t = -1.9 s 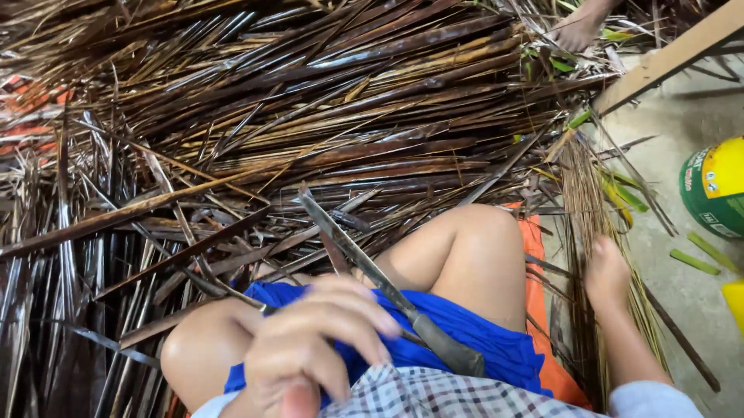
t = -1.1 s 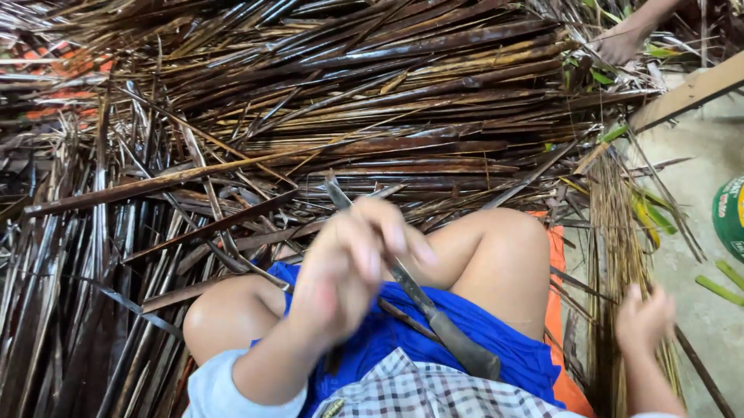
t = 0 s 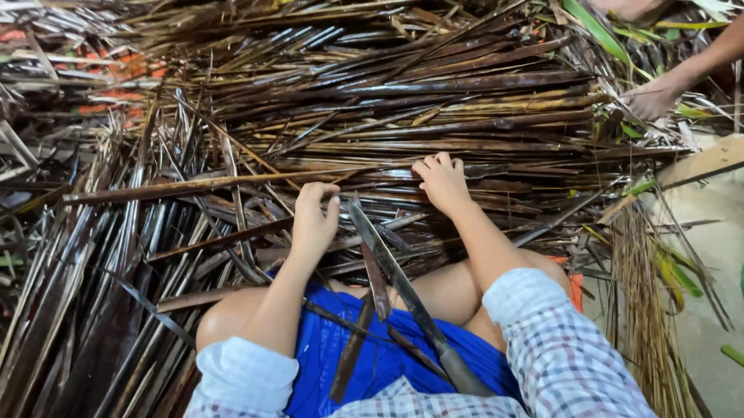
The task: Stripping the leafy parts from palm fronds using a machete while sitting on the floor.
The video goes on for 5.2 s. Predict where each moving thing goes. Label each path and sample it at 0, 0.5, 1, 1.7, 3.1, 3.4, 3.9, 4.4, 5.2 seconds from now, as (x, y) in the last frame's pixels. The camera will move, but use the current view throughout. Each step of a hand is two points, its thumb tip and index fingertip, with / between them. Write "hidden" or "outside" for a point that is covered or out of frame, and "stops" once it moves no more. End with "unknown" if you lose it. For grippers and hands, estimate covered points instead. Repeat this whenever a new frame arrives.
machete: (412, 300) (412, 300) (412, 300) (412, 300) (415, 309) (416, 309) (423, 302) (388, 302) (369, 287)
brown palm leaflet: hidden (393, 159) (459, 113) (517, 45) (255, 93) (232, 99) (266, 99) (361, 91) (402, 109)
left hand: (334, 198)/(338, 188) (342, 199)/(333, 163) (336, 194)/(318, 167) (346, 199)/(337, 177) (324, 190)/(313, 174) (301, 185)/(296, 166) (311, 184)/(317, 167) (331, 198)/(338, 188) (340, 205)/(349, 194)
right hand: (422, 188)/(418, 172) (421, 160)/(415, 161) (564, 108)/(559, 109) (527, 118)/(528, 105) (373, 257)/(377, 252) (375, 264)/(376, 260) (407, 256)/(386, 238) (386, 286)/(370, 259) (364, 267)/(347, 246)

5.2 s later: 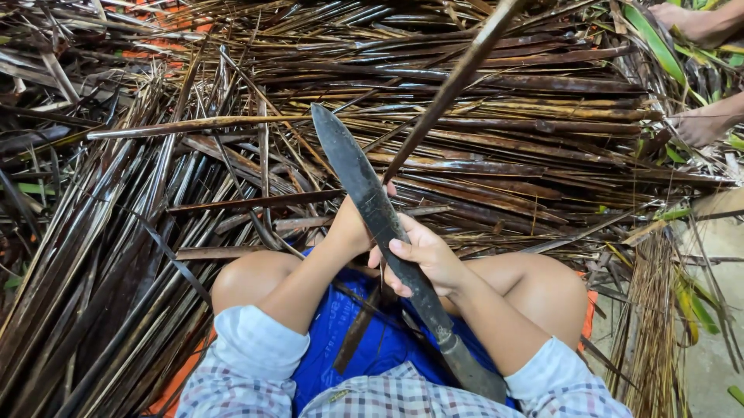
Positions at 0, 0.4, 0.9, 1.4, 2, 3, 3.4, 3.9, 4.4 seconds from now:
machete: (402, 258) (412, 265) (415, 266) (406, 251) (386, 254) (415, 269) (430, 259) (454, 246) (467, 235)
brown palm leaflet: (448, 93) (427, 88) (418, 88) (400, 92) (403, 92) (442, 137) (449, 131) (447, 143) (438, 159)
left hand: (370, 182)/(380, 172) (365, 178)/(378, 169) (362, 182)/(377, 174) (370, 190)/(382, 176) (364, 199)/(364, 200) (344, 247)/(342, 268) (334, 256)/(338, 277) (305, 282)/(317, 298) (268, 285)/(280, 294)
right hand: (388, 243)/(374, 221) (396, 246)/(384, 230) (399, 247)/(385, 230) (390, 240)/(392, 186) (373, 225)/(376, 174) (397, 241)/(392, 185) (414, 230)/(411, 178) (434, 206)/(437, 158) (450, 184)/(456, 143)

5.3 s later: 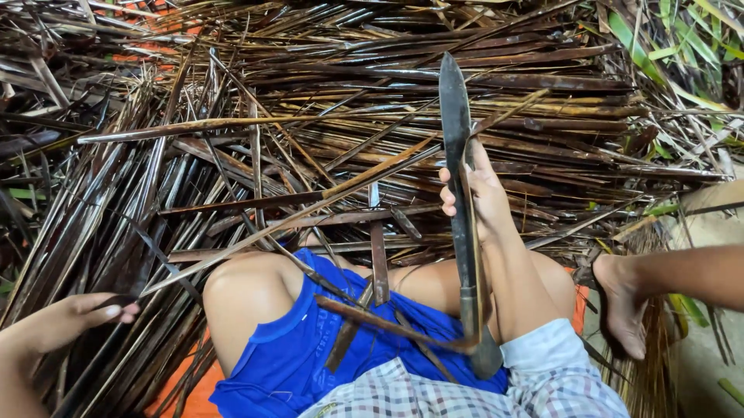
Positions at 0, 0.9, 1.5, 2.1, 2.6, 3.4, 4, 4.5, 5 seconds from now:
machete: (464, 221) (519, 202) (419, 216) (392, 225) (389, 222) (388, 221) (420, 202) (435, 201) (450, 194)
brown palm leaflet: (343, 192) (48, 119) (444, 52) (513, 113) (524, 115) (509, 92) (455, 139) (469, 129) (420, 163)
left hand: (120, 308)/(139, 311) (32, 287)/(46, 275) (369, 181)/(372, 159) (363, 192)/(367, 185) (359, 197)/(370, 188) (361, 202)/(372, 208) (337, 224)/(353, 204) (260, 269)/(293, 233) (201, 269)/(209, 256)
right hand: (460, 164)/(463, 133) (543, 154)/(575, 137) (421, 202)/(422, 144) (390, 219)/(392, 163) (391, 220)/(392, 163) (391, 221)/(401, 159) (422, 199)/(434, 144) (440, 190)/(444, 138) (457, 181)/(461, 134)

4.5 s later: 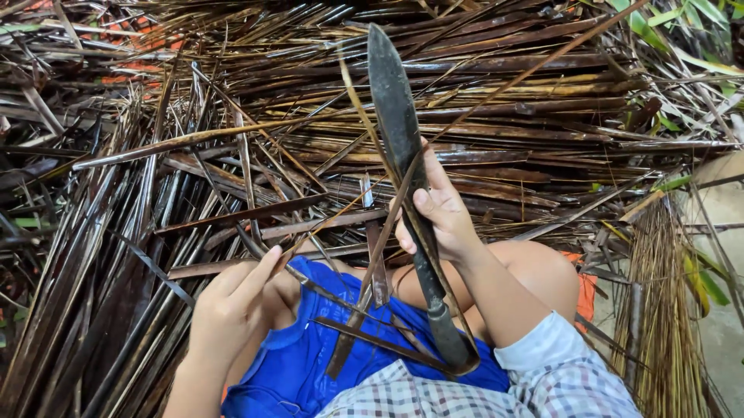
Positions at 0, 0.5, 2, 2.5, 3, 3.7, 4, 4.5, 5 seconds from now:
machete: (416, 207) (432, 198) (463, 193) (442, 203) (387, 228) (393, 219) (404, 217) (402, 216) (391, 221)
brown palm leaflet: (448, 128) (402, 166) hidden hidden (404, 115) (441, 143) (356, 205) (371, 203) (372, 187)
left hand: (246, 288)/(274, 251) (185, 295)/(193, 280) unknown
right hand: (418, 195)/(421, 140) (437, 184)/(440, 133) (473, 156)/(470, 127) (448, 180)/(450, 139) (385, 212)/(364, 249) (396, 210)/(364, 236) (405, 210)/(401, 152) (403, 206)/(373, 229) (390, 216)/(395, 157)

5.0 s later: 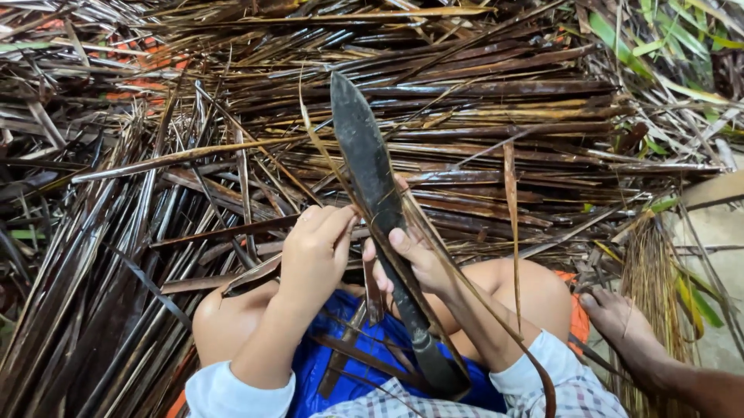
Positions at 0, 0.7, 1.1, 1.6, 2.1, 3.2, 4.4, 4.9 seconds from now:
machete: (391, 238) (404, 218) (409, 216) (414, 219) (418, 213) (423, 214) (426, 215) (420, 217)
brown palm leaflet: (372, 204) (344, 224) (308, 246) (264, 274) (217, 288) (147, 320) hidden (206, 166)
left hand: (353, 219)/(359, 213) (315, 239)/(323, 235) (283, 260)/(289, 254) (239, 284)/(248, 284) (175, 300)/(197, 295) (102, 341)/(120, 334) unknown
right hand: (389, 233)/(395, 176) (407, 227)/(411, 194) (413, 227)/(415, 192) (418, 226)/(424, 184) (423, 222)/(418, 194) (425, 219)/(400, 238) (429, 210)/(423, 188) (422, 227)/(408, 222)

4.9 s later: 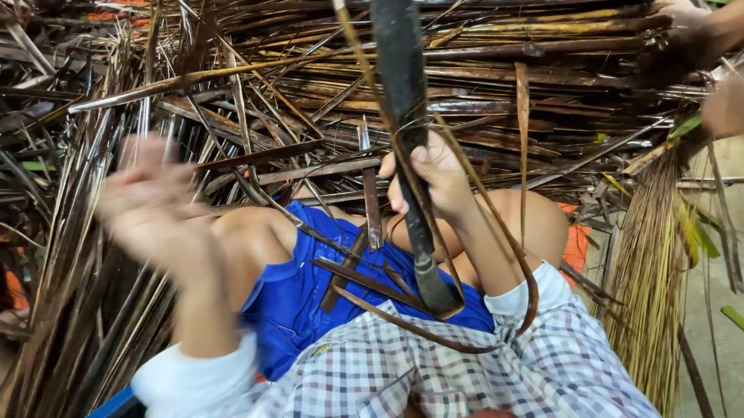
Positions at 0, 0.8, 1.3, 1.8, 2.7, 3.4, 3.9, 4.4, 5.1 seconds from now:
machete: (410, 142) (393, 141) (390, 149) (388, 152) (376, 149) (361, 162) (451, 134) (357, 165) (421, 163)
brown palm leaflet: (186, 87) (401, 120) (405, 106) (411, 114) (346, 153) (330, 161) (310, 164) (325, 165) (312, 173)
left hand: (123, 182)/(134, 179) (377, 221)/(379, 215) (363, 158)/(364, 153) (356, 148)/(367, 161) (332, 160)/(337, 165) (333, 163)/(347, 173) (299, 169)/(310, 170) (322, 168)/(327, 176) (304, 180)/(308, 178)
right hand: (412, 152)/(399, 148) (400, 170)/(396, 139) (397, 173)/(395, 132) (397, 182)/(401, 134) (392, 179)/(381, 149) (371, 181)/(355, 165) (460, 119)/(446, 112) (368, 186)/(350, 168) (417, 126)/(412, 121)

